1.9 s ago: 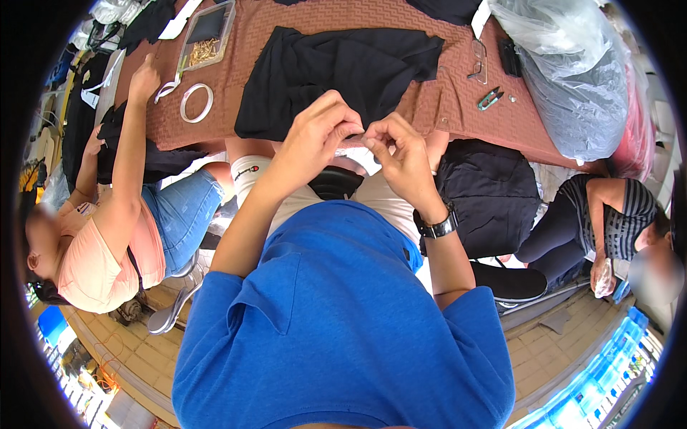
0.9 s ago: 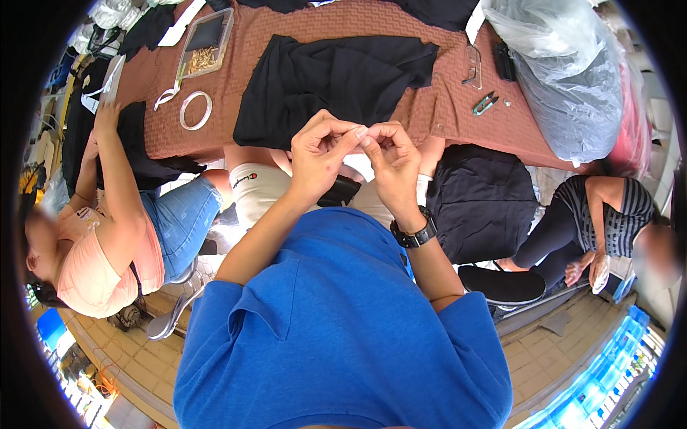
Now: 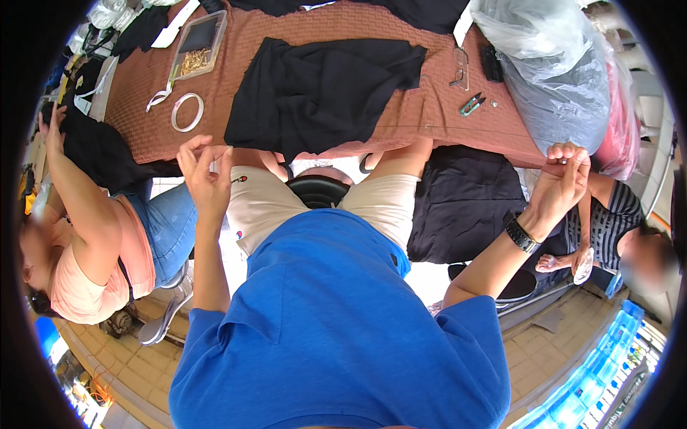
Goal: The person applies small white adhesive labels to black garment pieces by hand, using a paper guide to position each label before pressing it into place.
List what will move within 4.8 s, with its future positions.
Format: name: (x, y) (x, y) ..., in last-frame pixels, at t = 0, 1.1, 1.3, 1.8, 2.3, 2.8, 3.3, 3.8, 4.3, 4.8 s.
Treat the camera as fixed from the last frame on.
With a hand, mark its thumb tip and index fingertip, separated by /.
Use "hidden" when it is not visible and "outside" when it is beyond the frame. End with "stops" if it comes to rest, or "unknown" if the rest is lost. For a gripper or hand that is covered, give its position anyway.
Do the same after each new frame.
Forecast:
black garment piece: (320, 91) (320, 91) (320, 91) (320, 91) (320, 91) (320, 83) (325, 73) (331, 64) outside (324, 85)
left hand: (231, 151)/(226, 149) (320, 197)/(324, 176) (310, 197)/(313, 178) (293, 180)/(297, 167) (251, 115)/(249, 97) (256, 82)/(252, 83) (237, 85)/(249, 83) (151, 65)/(155, 38) (128, 12)/outside (206, 146)/(209, 135)
right hand: (579, 156)/(575, 152) (472, 78)/(472, 73) (451, 74)/(455, 69) (454, 73)/(460, 66) (392, 78)/(405, 65) (405, 45)/(394, 53) (417, 73)/(407, 70) (550, 42)/(532, 34) outside (438, 125)/(442, 116)

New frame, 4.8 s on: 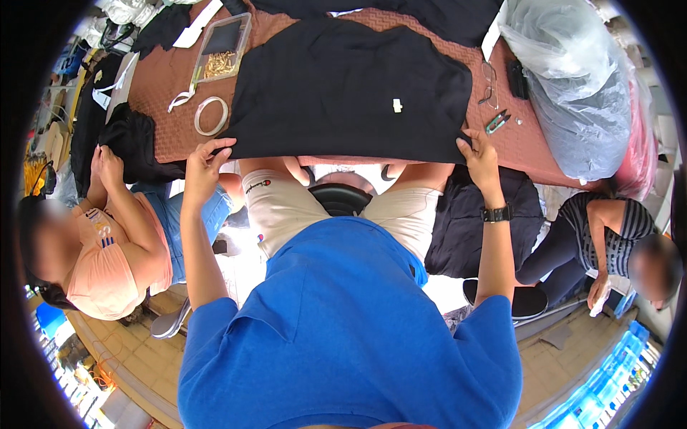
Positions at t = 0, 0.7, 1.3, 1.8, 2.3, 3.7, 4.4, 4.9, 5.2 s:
small white adhesive label: (397, 105) (397, 108) (398, 110) (397, 111) (401, 110) (262, 49) (246, 40) stops
left hand: (229, 151)/(233, 141) (391, 121)/(391, 97) (392, 122)/(391, 99) (391, 124)/(389, 108) (391, 123)/(391, 109) (353, 124)/(349, 111) (360, 140)/(359, 113) (385, 112)/(384, 105) (396, 109)/(393, 109)
right hand: (462, 141)/(467, 131) (404, 104)/(401, 99) (403, 106)/(406, 103) (403, 107)/(402, 104) (410, 109)/(410, 107) (266, 49)/(266, 48) (245, 38)/(272, 18) (417, 119)/(409, 107) (414, 127)/(407, 111)

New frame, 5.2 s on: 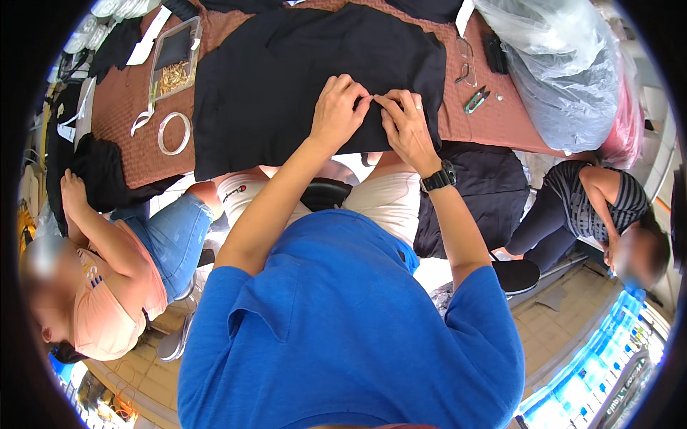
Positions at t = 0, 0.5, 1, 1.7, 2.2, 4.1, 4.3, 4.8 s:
black garment piece: (320, 86) (320, 86) (319, 85) (300, 126) (291, 86) (400, 69) (423, 46) (503, 39)
left hand: (367, 97)/(364, 97) (357, 92)/(358, 83) (304, 99)/(304, 86) (298, 154)/(303, 144) (285, 143)/(289, 135) (247, 58)/(247, 55) (167, 14)/(183, 9) (376, 66)/(373, 76)
right hand: (388, 113)/(380, 98) (392, 112)/(393, 94) (418, 116)/(424, 108) (243, 268)/(231, 264) (251, 18)/(259, 11) unknown

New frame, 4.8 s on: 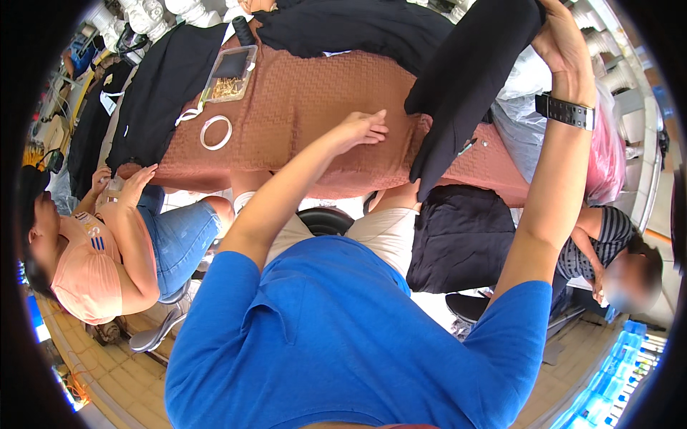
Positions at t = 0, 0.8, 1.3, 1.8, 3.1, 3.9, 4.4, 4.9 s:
black garment piece: (470, 80) (376, 44) (357, 50) (359, 45) (478, 191) (510, 232) (481, 238) (472, 239)
left hand: (384, 112)/(381, 123) outside outside outside (276, 107)/(268, 93) (439, 266)/(446, 263) (414, 284)/(416, 285) (411, 293)/(413, 294)
right hand: outside (526, 18)/(512, 16) (522, 6)/(515, 1) (498, 45)/(486, 37) (625, 230)/(622, 216) (558, 241)/(565, 238) (527, 267)/(533, 262) (523, 274)/(532, 273)

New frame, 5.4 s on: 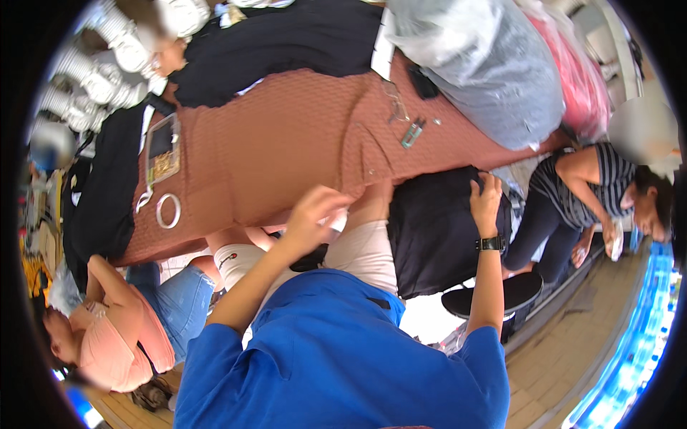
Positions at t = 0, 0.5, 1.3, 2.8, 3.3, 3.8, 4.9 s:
black garment piece: (284, 45) (284, 45) (256, 50) (185, 213) (261, 158) (269, 160) (269, 171)
left hand: (342, 217)/(347, 204) (236, 177)/(230, 177) (240, 178)/(236, 178) (119, 186)/(117, 146) (203, 157)/(192, 141) (223, 235)/(219, 232) (213, 178)/(201, 178)
right hand: (473, 184)/(481, 175) (237, 92)/(233, 84) (230, 81)/(227, 76) (244, 205)/(230, 142) (332, 128)/(350, 115) (346, 200)/(352, 201) (349, 129)/(360, 119)

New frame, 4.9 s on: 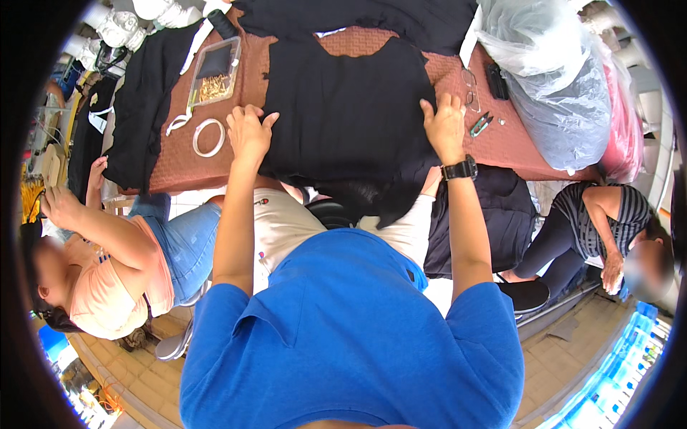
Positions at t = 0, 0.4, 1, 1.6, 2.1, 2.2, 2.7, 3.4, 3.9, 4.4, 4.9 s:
black garment piece: (346, 120) (350, 111) (351, 122) (356, 113) (347, 104) (348, 103) (354, 98) stops
white notched paper guide: (470, 41) (470, 41) (470, 41) (470, 41) (470, 41) (470, 41) (470, 41) (448, 47) (391, 112) (391, 113) (390, 106)
left hand: (270, 114)/(255, 111) (242, 169)/(232, 171) (236, 190)/(238, 187) (285, 53)/(277, 44) (415, 88)/(420, 74) (418, 88)/(421, 70) (414, 85)/(417, 63) (407, 54)/(407, 54) (401, 37)/(401, 45) (384, 164)/(387, 135) (388, 156)/(386, 127)
right hand: (426, 104)/(439, 98) (442, 149)/(452, 143) (451, 158)/(457, 160) (420, 60)/(425, 61) (423, 59)/(431, 57) (425, 59)/(433, 57) (411, 78)/(421, 63) (443, 85)/(444, 79) (404, 73)/(406, 61) (398, 61)/(397, 48) (404, 62)/(400, 52)

